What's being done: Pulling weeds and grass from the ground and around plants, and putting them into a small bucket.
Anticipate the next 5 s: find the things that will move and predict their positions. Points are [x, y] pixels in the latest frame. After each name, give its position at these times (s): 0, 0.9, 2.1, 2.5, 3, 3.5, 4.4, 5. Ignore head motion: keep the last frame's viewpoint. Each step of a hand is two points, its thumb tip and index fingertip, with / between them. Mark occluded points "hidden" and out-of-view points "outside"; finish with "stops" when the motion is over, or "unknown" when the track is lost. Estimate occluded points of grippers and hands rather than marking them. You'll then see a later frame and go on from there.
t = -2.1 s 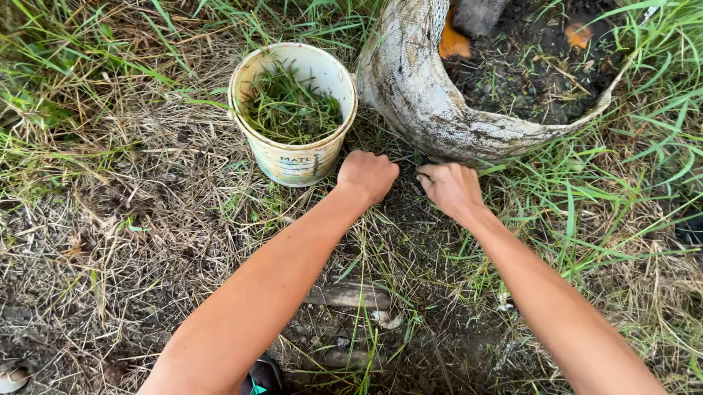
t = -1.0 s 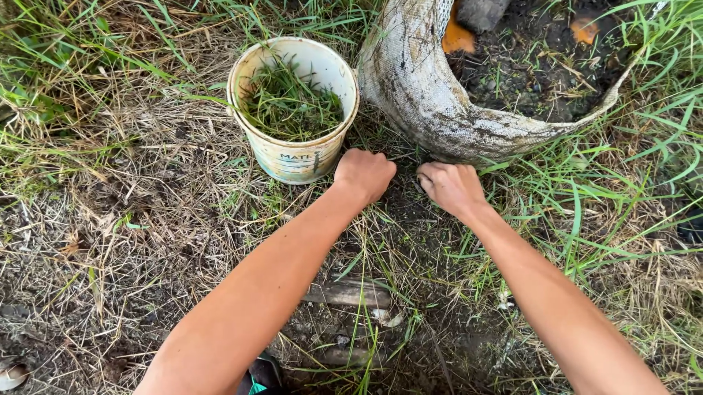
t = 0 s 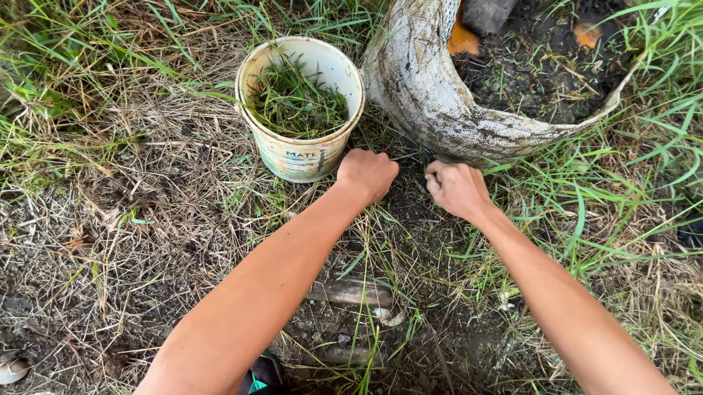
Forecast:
small muddy weed clump: [433, 176] [437, 116] [307, 107] hidden hidden hidden hidden hidden
bunch of thin grass with roots: hidden hidden hidden hidden hidden hidden [471, 277] [490, 286]
left hand: [378, 180]/[380, 178] [407, 123]/[407, 112] [317, 111]/[305, 98] [408, 158]/[415, 131] [430, 251]/[430, 237] [446, 298]/[441, 283] [429, 291]/[426, 295] [442, 297]/[432, 289]
right hand: [433, 178]/[431, 175] [442, 114]/[440, 112] [360, 115]/[375, 111] [432, 165]/[436, 156] [502, 284]/[518, 276] [511, 374]/[505, 339] [464, 293]/[465, 286] [491, 297]/[492, 298]

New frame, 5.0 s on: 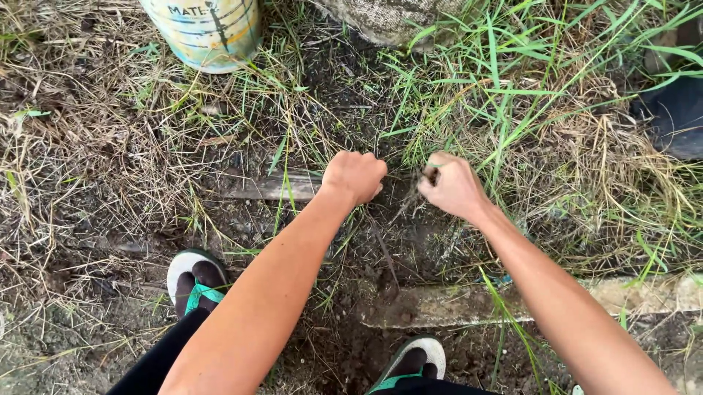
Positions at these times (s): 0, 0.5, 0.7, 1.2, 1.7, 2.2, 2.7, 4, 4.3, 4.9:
bunch of thin grass with roots: [428, 174] [410, 158] [407, 168] [396, 136] [400, 138] [460, 83] [437, 51] hidden hidden hidden
left hand: [377, 186]/[367, 181] [376, 182]/[368, 174] [372, 178]/[364, 173] [364, 167]/[355, 163] [365, 163]/[355, 158] [388, 110]/[381, 86] [402, 95]/[401, 54] outside outside [337, 121]/[332, 109]
right hand: [429, 185]/[431, 185] [413, 167]/[409, 163] [410, 177]/[408, 177] [394, 145]/[390, 133] [397, 141]/[397, 137] [442, 94]/[441, 88] [422, 64]/[420, 60] outside [320, 4]/[339, 10] [391, 127]/[380, 117]

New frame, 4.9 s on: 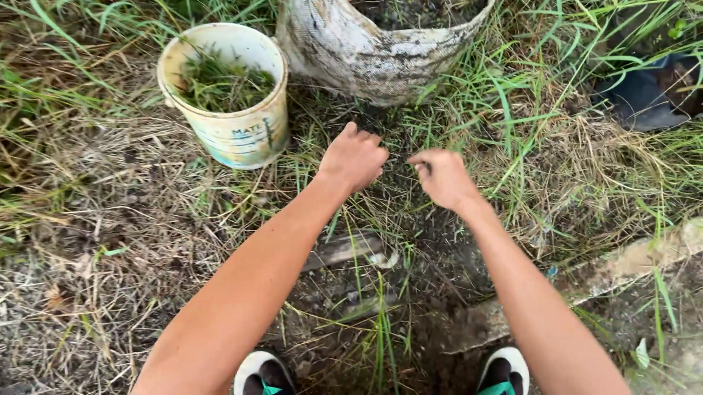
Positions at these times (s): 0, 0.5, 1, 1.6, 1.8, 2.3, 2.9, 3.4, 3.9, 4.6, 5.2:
small dark weed bunch: hidden [423, 173] [373, 178] hidden hidden hidden [383, 169] [386, 174] [390, 178] [385, 168] [381, 159]
left hand: [375, 173]/[368, 164] [364, 162]/[364, 166] [353, 158]/[349, 164] [350, 149]/[348, 157] [342, 165]/[340, 172] [336, 181]/[327, 190] [342, 170]/[339, 177] [345, 172]/[340, 179] [353, 170]/[348, 179] [353, 168]/[351, 175] [353, 165]/[350, 168]
right hand: [420, 165]/[408, 160] [420, 177]/[423, 168] [369, 179]/[371, 172] [374, 172]/[376, 171] [359, 184]/[360, 184] [356, 189]/[350, 188] [375, 168]/[373, 165] [372, 183]/[368, 178] [385, 179]/[384, 174] [379, 184]/[381, 182] [383, 157]/[379, 153]

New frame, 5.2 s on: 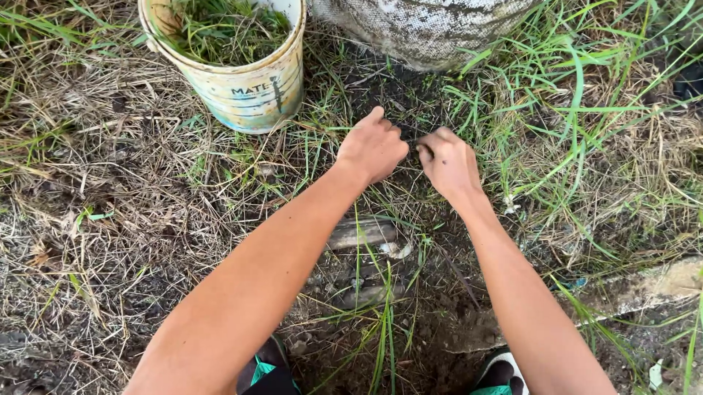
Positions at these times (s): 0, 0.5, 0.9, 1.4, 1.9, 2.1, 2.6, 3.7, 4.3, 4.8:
small dark weed bunch: [422, 149] [434, 151] [445, 152] [399, 102] [246, 38] [235, 39] [244, 53] hidden hidden hidden
left hand: [388, 152]/[384, 156] [394, 151]/[390, 154] [400, 155]/[399, 151] [394, 124]/[392, 101] [226, 63]/[229, 43] [219, 59]/[217, 41] [222, 57]/[216, 37] [195, 199]/[189, 198] [220, 205]/[209, 192] [224, 206]/[212, 192]
right hand: [423, 148]/[420, 142] [422, 164]/[421, 158] [437, 152]/[435, 145] [416, 103]/[421, 91] [277, 30]/[269, 16] [278, 32]/[263, 26] [269, 13]/[306, 26] [250, 190]/[244, 178] [238, 191]/[236, 176] [244, 177]/[243, 171]

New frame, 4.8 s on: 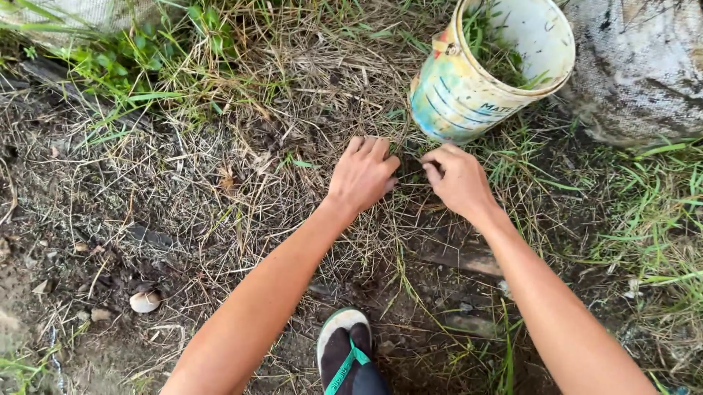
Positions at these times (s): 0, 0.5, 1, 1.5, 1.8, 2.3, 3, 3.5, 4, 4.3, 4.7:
leafy green weed sprig: hidden [407, 166] [453, 153] [454, 141] [423, 156] [429, 156] [561, 113] [552, 74] hidden hidden hidden
left hand: [393, 184]/[389, 168] [389, 190]/[385, 188] [407, 189]/[391, 183] [411, 180]/[397, 176] [404, 190]/[389, 184] [403, 191]/[389, 183] [490, 147]/[501, 123] [516, 109]/[527, 78] [546, 111]/[532, 93] [635, 162]/[621, 145] [685, 258]/[680, 246]
right hand: [426, 166]/[425, 160] [421, 181]/[419, 179] [446, 149]/[444, 142] [445, 137]/[445, 132] [423, 155]/[423, 147] [430, 159]/[431, 154] [555, 124]/[561, 116] [579, 63]/[586, 37] [618, 131]/[619, 84] [698, 198]/[694, 176] outside

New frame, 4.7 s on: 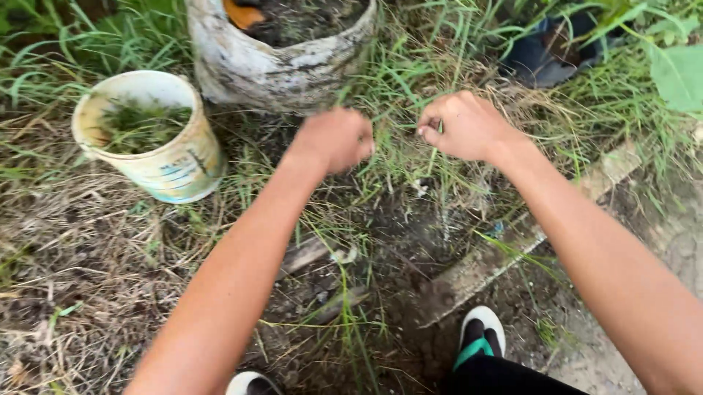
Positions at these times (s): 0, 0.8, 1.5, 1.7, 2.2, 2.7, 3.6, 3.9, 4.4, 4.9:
tuft of green grass: hidden [391, 163] [391, 163] [391, 163] [391, 163] [391, 163] [391, 163] [391, 163] [393, 170] [383, 175]
left hand: [367, 149]/[364, 143] [370, 190]/[371, 179] [371, 184]/[366, 175] [369, 183]/[364, 177] [367, 181]/[363, 173] [366, 180]/[362, 173] [361, 176]/[357, 172] [360, 175]/[357, 172] [361, 174]/[356, 169] [358, 172]/[353, 167]
right hand: [426, 132]/[424, 129] [399, 167]/[392, 154] [401, 169]/[401, 168] [392, 169]/[400, 166] [404, 171]/[403, 170] [405, 178]/[396, 174] [406, 174]/[405, 172] [406, 178]/[403, 176] [393, 168]/[392, 169] [383, 173]/[384, 172]

